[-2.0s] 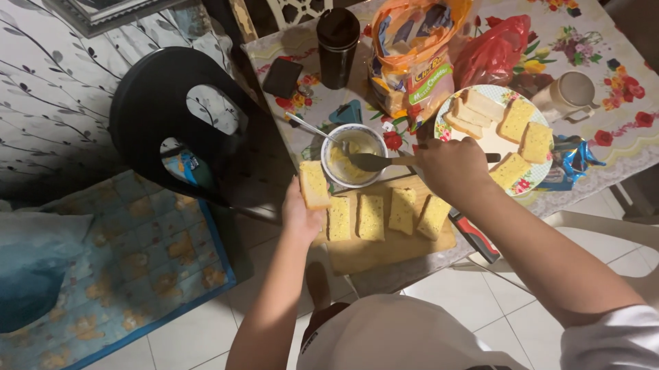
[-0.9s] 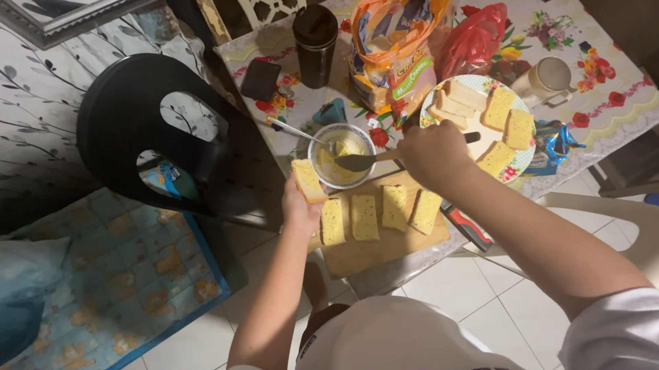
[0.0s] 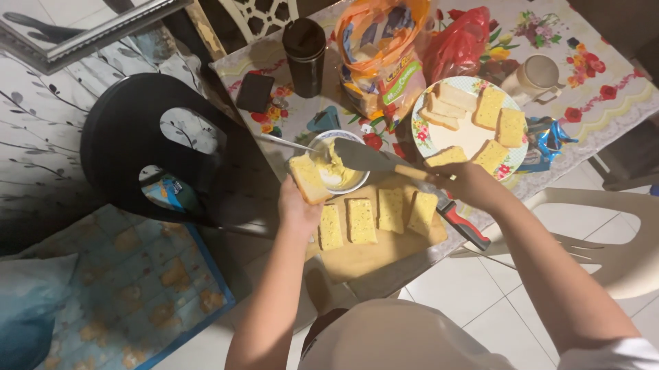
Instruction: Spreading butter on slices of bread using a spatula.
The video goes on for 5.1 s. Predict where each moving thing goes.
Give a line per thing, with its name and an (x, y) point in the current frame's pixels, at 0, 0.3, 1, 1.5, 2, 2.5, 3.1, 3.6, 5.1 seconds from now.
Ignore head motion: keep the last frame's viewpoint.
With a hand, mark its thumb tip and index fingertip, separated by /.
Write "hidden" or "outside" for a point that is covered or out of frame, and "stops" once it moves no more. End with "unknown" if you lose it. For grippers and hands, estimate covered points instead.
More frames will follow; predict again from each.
gray spatula with wooden handle: (393, 166) (403, 186) (441, 189) (425, 189) (433, 170) (423, 188) (433, 197) (436, 176) (438, 190)
buttered bread slice: (308, 179) (336, 168) (344, 161) (366, 165) (377, 189) (377, 175) (384, 179) (394, 196) (367, 164)
left hand: (289, 172)/(308, 161) (312, 158)/(335, 150) (319, 145)/(349, 140) (315, 155)/(367, 155) (326, 161)/(381, 165) (326, 164)/(380, 160) (326, 164)/(376, 157) (338, 169)/(395, 167) (349, 161)/(374, 150)
right hand: (436, 181)/(430, 172) (446, 211)/(445, 191) (489, 211)/(486, 193) (474, 205)/(467, 192) (481, 194)/(476, 178) (471, 208)/(463, 199) (483, 213)/(480, 204) (485, 197)/(481, 179) (479, 222)/(475, 208)

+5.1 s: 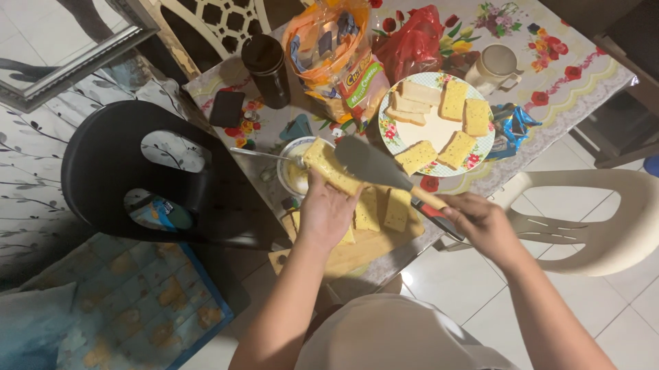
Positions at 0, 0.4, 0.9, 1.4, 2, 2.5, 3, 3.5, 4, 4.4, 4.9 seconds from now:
gray spatula with wooden handle: (404, 185) (406, 182) (405, 184) (408, 183) (414, 175) (409, 180) (408, 200) (421, 194) (421, 194) (441, 198) (448, 208)
buttered bread slice: (332, 168) (333, 164) (348, 172) (357, 176) (363, 185) (367, 191) (356, 176) (346, 168) (344, 165) (347, 167) (358, 174)
left hand: (313, 167)/(338, 153) (313, 168)/(336, 154) (326, 169)/(350, 158) (328, 167)/(356, 156) (324, 169)/(363, 160) (317, 174)/(368, 165) (312, 172)/(355, 161) (307, 168)/(343, 147) (327, 161)/(352, 145) (321, 166)/(346, 151) (332, 166)/(357, 158)
right hand: (445, 213)/(441, 199) (446, 211)/(445, 195) (443, 212)/(438, 201) (449, 210)/(444, 199) (456, 203)/(451, 190) (451, 204)/(449, 191) (453, 224)/(446, 211) (464, 219)/(456, 207) (461, 218)/(451, 208) (486, 224)/(479, 208) (500, 225)/(495, 205)

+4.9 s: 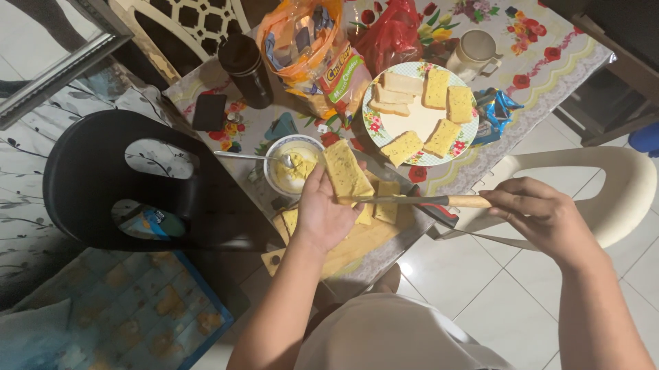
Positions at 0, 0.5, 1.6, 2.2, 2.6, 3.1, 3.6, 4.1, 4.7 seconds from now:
gray spatula with wooden handle: (438, 200) (435, 206) (438, 156) (474, 150) (474, 154) (469, 159) (466, 158) (441, 165) (451, 170)
buttered bread slice: (347, 172) (361, 178) (377, 190) (368, 153) (365, 139) (374, 136) (385, 134) stops
left hand: (320, 165)/(345, 156) (318, 162)/(364, 157) (330, 171)/(382, 165) (333, 129)/(363, 136) (347, 98)/(371, 125) (374, 94)/(355, 105) (371, 137)/(360, 127) (357, 233)/(365, 197) (372, 232)/(373, 182)
right hand: (490, 214)/(484, 194) (492, 218)/(484, 202) (490, 180)/(486, 160) (514, 186)/(507, 174) (507, 187)/(500, 178) (500, 189)/(493, 182) (497, 187)/(489, 179) (473, 194)/(465, 186) (482, 202)/(476, 195)

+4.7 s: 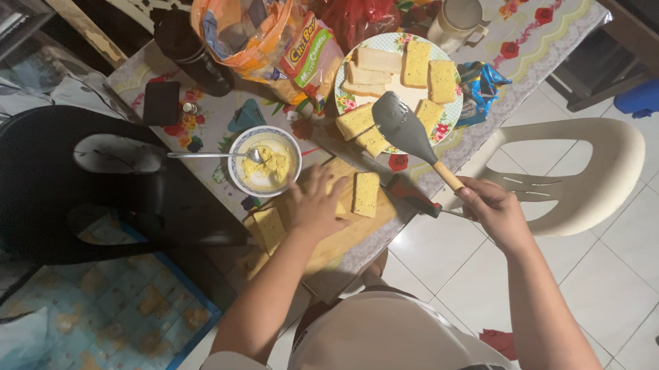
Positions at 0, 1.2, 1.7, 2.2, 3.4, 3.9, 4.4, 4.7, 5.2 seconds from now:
gray spatula with wooden handle: (429, 157) (435, 159) (419, 163) (386, 168) (371, 177) (381, 176) (428, 158) (449, 149) (457, 153)
buttered bread slice: (366, 194) (353, 184) stops
left hand: (350, 226)/(348, 172) (362, 206)/(354, 166) (337, 205)/(322, 155) (315, 241)/(313, 210) (284, 254)/(261, 219) (292, 247)/(262, 214) (339, 162)/(339, 148) (352, 107)/(353, 88) (373, 80)/(374, 61)
right hand: (462, 191)/(456, 183) (467, 192)/(461, 184) (455, 192)/(448, 184) (423, 190)/(416, 183) (409, 199)/(402, 190) (418, 198)/(411, 190) (457, 189)/(452, 180) (474, 184)/(469, 175) (482, 185)/(477, 179)

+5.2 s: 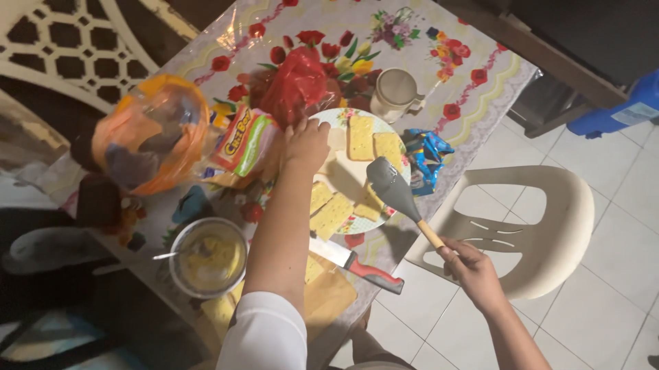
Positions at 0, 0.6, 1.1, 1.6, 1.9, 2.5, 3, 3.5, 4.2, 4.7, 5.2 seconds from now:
gray spatula with wooden handle: (415, 216) (412, 217) (369, 214) (285, 261) (267, 264) (243, 263) (259, 249) (269, 235) (279, 251) (300, 239) (292, 247)
pale white bread slice: (332, 137) (338, 139) (275, 222) (174, 304) (187, 301) (195, 294) (195, 294) (189, 297) (193, 293) (177, 294) (197, 305)
left hand: (325, 146)/(324, 128) (341, 152)/(329, 118) (261, 209)/(287, 198) (164, 298)/(181, 277) (177, 292)/(195, 278) (184, 287)/(200, 271) (183, 288)/(200, 269) (179, 291)/(193, 280) (166, 279)/(203, 258) (144, 283)/(186, 253) (142, 294)/(199, 253)
right hand: (443, 250)/(438, 241) (439, 252)/(435, 241) (401, 249)/(397, 237) (326, 268)/(324, 255) (303, 266)/(305, 259) (271, 262)/(268, 254) (288, 237)/(284, 234) (307, 234)/(307, 232) (327, 252)/(315, 241) (355, 247)/(347, 233) (344, 256)/(334, 240)

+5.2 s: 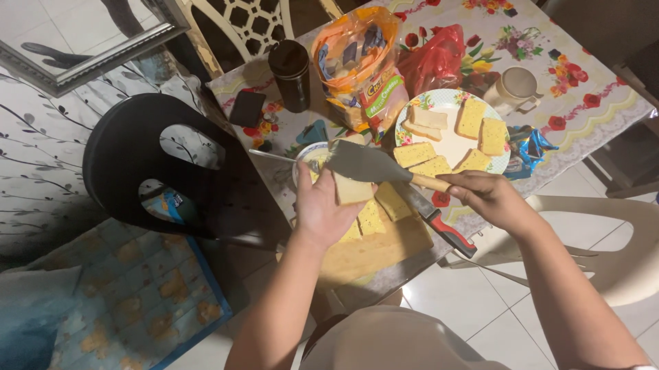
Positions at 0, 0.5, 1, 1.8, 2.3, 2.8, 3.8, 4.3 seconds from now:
gray spatula with wooden handle: (404, 176) (415, 150) (401, 182) (401, 182) (408, 145) (398, 151) (379, 174) (394, 150)
pale white bread slice: (350, 172) (358, 181) (344, 162) (349, 164) (360, 175) (349, 179) (331, 188) (334, 189)
left hand: (300, 158)/(351, 141) (308, 162)/(358, 150) (291, 160)/(337, 138) (292, 166)/(348, 150) (299, 168)/(358, 149) (293, 170)/(344, 150) (277, 175)/(330, 158) (280, 176)/(335, 161)
right hand: (452, 193)/(443, 180) (460, 173)/(453, 159) (449, 198)/(440, 188) (453, 197)/(445, 183) (457, 168)/(452, 153) (445, 174)/(438, 160) (432, 188)/(423, 170) (446, 171)/(440, 156)

